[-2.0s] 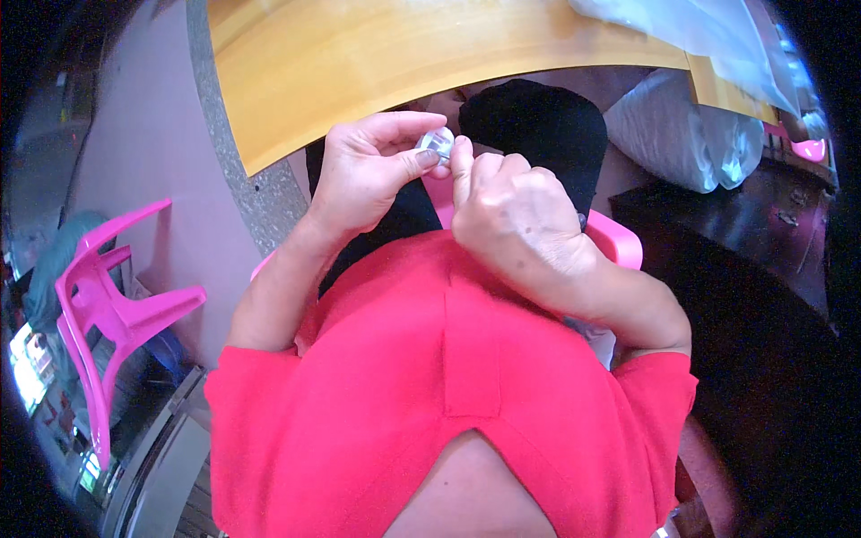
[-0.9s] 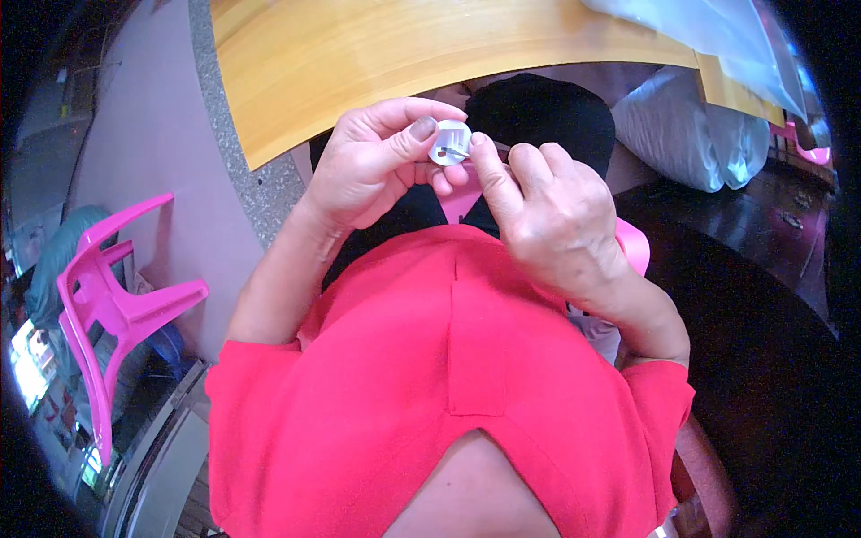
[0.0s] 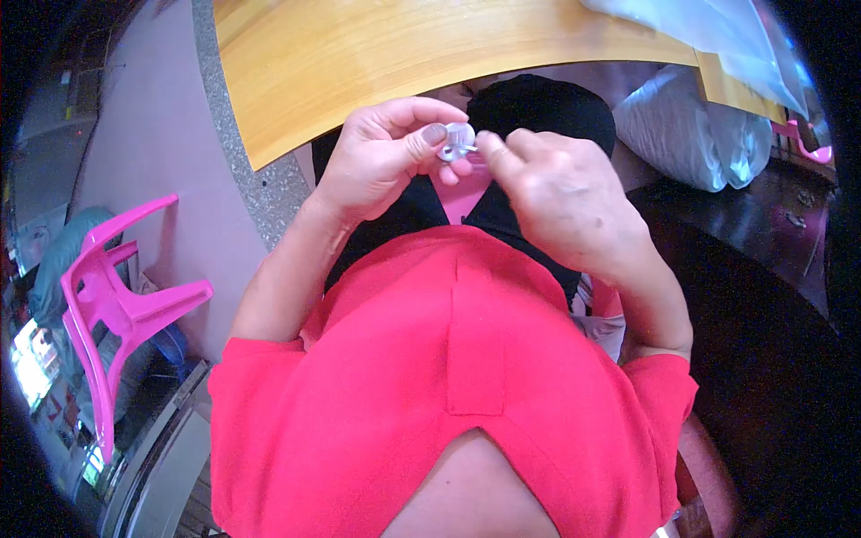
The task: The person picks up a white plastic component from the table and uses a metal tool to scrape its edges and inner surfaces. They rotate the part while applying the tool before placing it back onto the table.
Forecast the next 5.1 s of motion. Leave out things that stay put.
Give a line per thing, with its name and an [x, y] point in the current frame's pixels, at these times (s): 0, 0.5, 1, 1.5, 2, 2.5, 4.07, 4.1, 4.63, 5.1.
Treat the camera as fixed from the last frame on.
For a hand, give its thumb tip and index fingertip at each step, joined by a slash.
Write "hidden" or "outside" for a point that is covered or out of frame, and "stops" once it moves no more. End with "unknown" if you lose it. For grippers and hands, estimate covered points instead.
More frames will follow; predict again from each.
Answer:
thin metal scraping tool: [474, 149] [479, 146] [461, 147] [459, 135] [479, 109] [481, 124] [497, 78] [498, 79] [472, 125] [462, 135]
round white plastic part: [455, 141] [439, 135] [441, 139] [440, 126] [428, 107] hidden hidden hidden hidden hidden
round white plastic part: hidden hidden hidden hidden hidden hidden [471, 122] [472, 121] [434, 107] [434, 119]
left hand: [444, 131]/[464, 120] [408, 118]/[447, 106] [417, 124]/[446, 112] [423, 120]/[441, 102] [401, 100]/[430, 81] unknown
right hand: [514, 180]/[494, 145] [523, 173]/[500, 135] [502, 177]/[485, 134] [499, 164]/[487, 127] [509, 135]/[493, 116] [507, 145]/[493, 132] [496, 112]/[475, 94] [495, 113]/[474, 96] [505, 161]/[477, 109] [496, 172]/[465, 117]

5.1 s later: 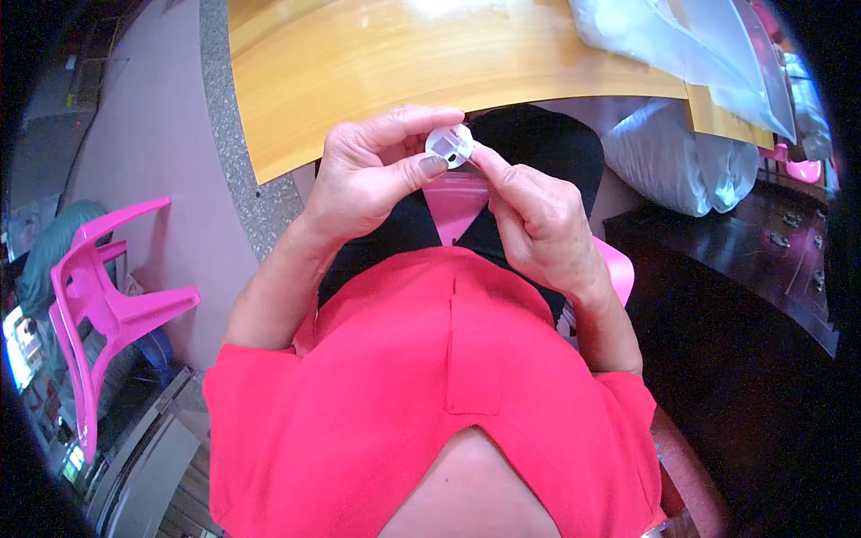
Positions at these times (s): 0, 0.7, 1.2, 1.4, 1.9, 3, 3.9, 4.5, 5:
thin metal scraping tool: [472, 161] [473, 157] [475, 156] [479, 159] [489, 141] [479, 159] [482, 151] [480, 162] [478, 155]
round white plastic part: [449, 145] [451, 144] [450, 142] [451, 140] [455, 136] [461, 155] [463, 148] [462, 158] [462, 151]
right hand: [500, 197]/[477, 145] [503, 196]/[473, 144] [496, 183]/[466, 141] [494, 182]/[461, 145] [513, 184]/[486, 142] [522, 199]/[497, 159] [524, 202]/[507, 152] [518, 200]/[508, 172] [516, 198]/[506, 163]

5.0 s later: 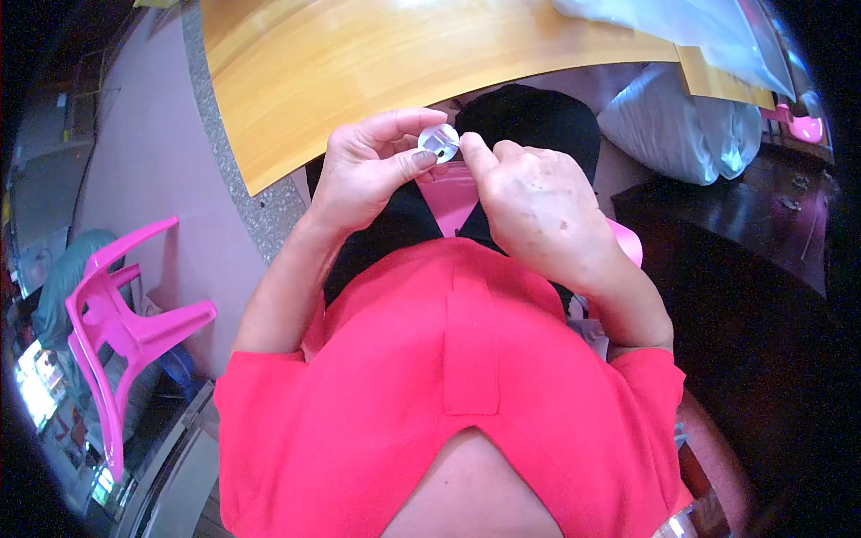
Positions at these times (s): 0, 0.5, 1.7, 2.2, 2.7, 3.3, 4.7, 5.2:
thin metal scraping tool: [455, 145] [458, 152] [447, 149] [453, 175] [454, 165] [453, 158] [449, 172] [453, 154]
round white plastic part: [439, 143] [442, 149] [432, 135] [441, 160] [438, 154] [433, 144] [438, 165] [434, 145]
left hand: [435, 158]/[442, 122] [439, 164]/[445, 125] [438, 156]/[434, 109] [446, 176]/[453, 142] [438, 174]/[450, 132] [412, 155]/[439, 113] [435, 166]/[441, 139] [416, 151]/[435, 118]
right hand: [499, 185]/[485, 150] [498, 188]/[483, 159] [467, 187]/[456, 153] [499, 202]/[483, 164] [504, 201]/[478, 153] [508, 194]/[472, 155] [490, 197]/[500, 189] [502, 181]/[484, 148]

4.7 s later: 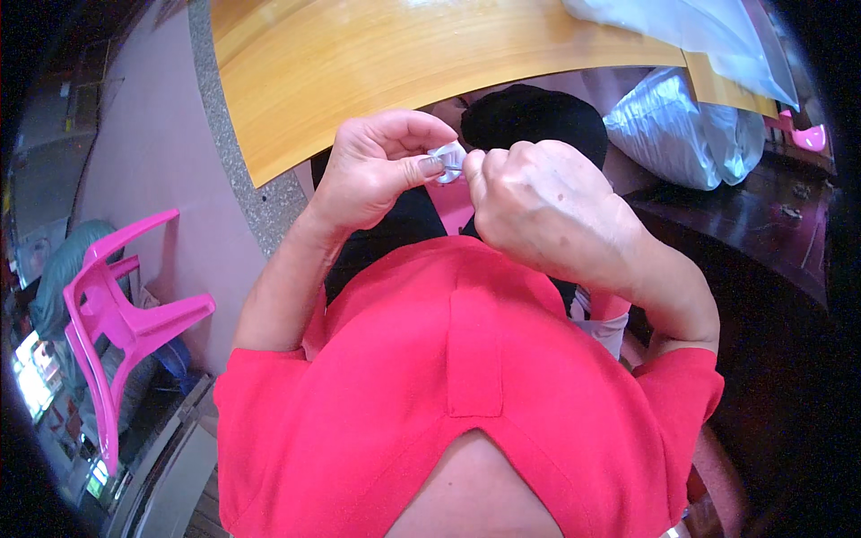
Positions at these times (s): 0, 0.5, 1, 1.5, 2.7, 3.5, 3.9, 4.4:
thin metal scraping tool: [457, 169] [462, 151] [470, 149] [477, 144] [488, 129] [490, 136] [471, 106] [472, 107]
round white plastic part: [447, 161] [444, 142] [441, 143] [443, 144] hidden hidden hidden hidden
round white plastic part: hidden hidden hidden hidden hidden outside [441, 139] [438, 134]
left hand: [443, 162]/[450, 136] [426, 147]/[445, 114] stops
right hand: [498, 195]/[508, 187] [510, 180]/[493, 146] [519, 186]/[498, 140] [523, 184]/[504, 139] [512, 154]/[509, 149] [513, 162]/[509, 155] [473, 143]/[454, 128] [463, 138]/[445, 130]

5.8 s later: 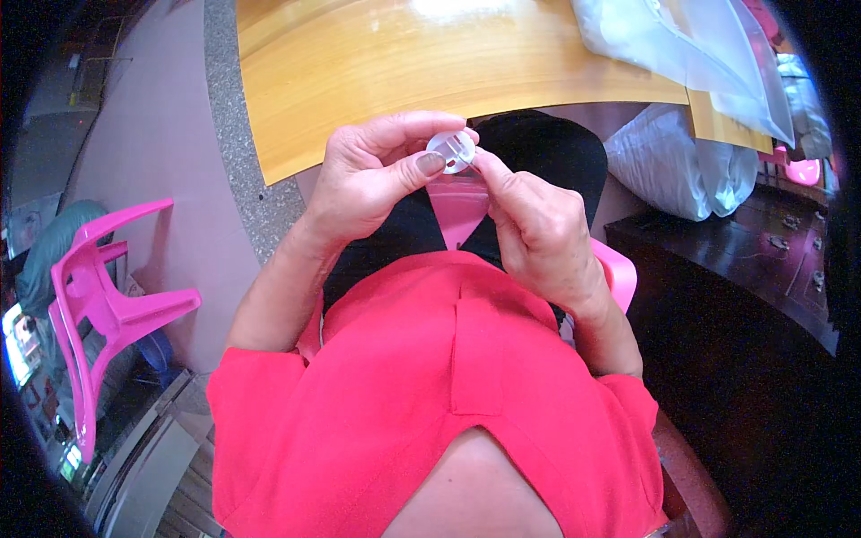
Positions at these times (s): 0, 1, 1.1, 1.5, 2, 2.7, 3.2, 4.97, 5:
round white plastic part: [451, 151] [451, 143] [453, 146] [454, 148] [459, 170] [460, 153] stops
left hand: [440, 161]/[457, 123] [437, 150]/[453, 115] [445, 150]/[457, 116] [448, 157]/[458, 121] [455, 180]/[467, 147] [444, 157]/[463, 128] [453, 167]/[463, 130] stops
right hand: [507, 202]/[479, 155] [513, 192]/[487, 149] [512, 193]/[489, 146] [510, 193]/[486, 145] [513, 212]/[498, 174] [514, 214]/[510, 156] [501, 202]/[502, 172] [483, 207]/[481, 179] [483, 209]/[481, 179]

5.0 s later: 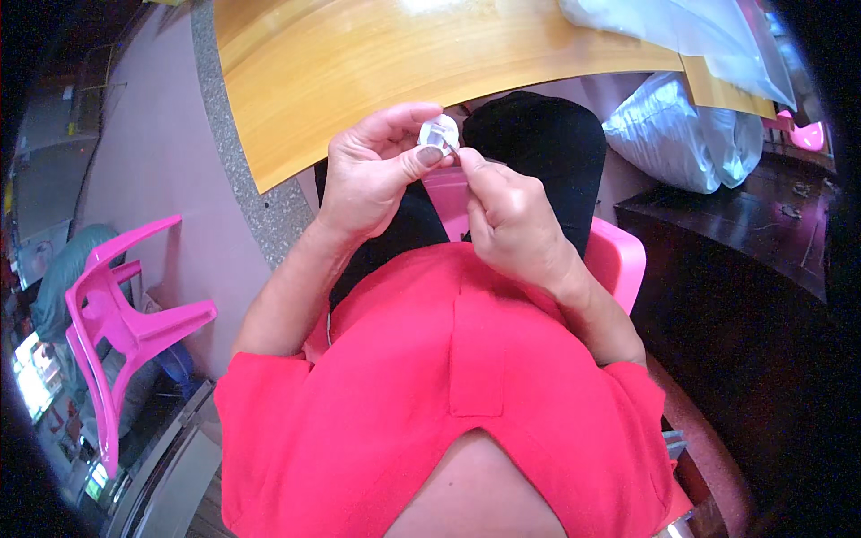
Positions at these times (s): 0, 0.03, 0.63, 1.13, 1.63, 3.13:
thin metal scraping tool: [455, 151] [454, 152] [456, 171] [475, 159] [459, 171] [463, 165]
round white plastic part: [439, 136] [438, 137] [446, 158] stops
left hand: [438, 154]/[436, 110] [438, 155]/[437, 111] [454, 178]/[457, 143] [419, 139]/[450, 123] [425, 141]/[456, 132] [419, 131]/[452, 130]
right hand: [470, 190]/[465, 161] [471, 192]/[465, 162] [492, 204]/[492, 181] [519, 198]/[495, 153] [501, 204]/[483, 159] [507, 199]/[489, 157]

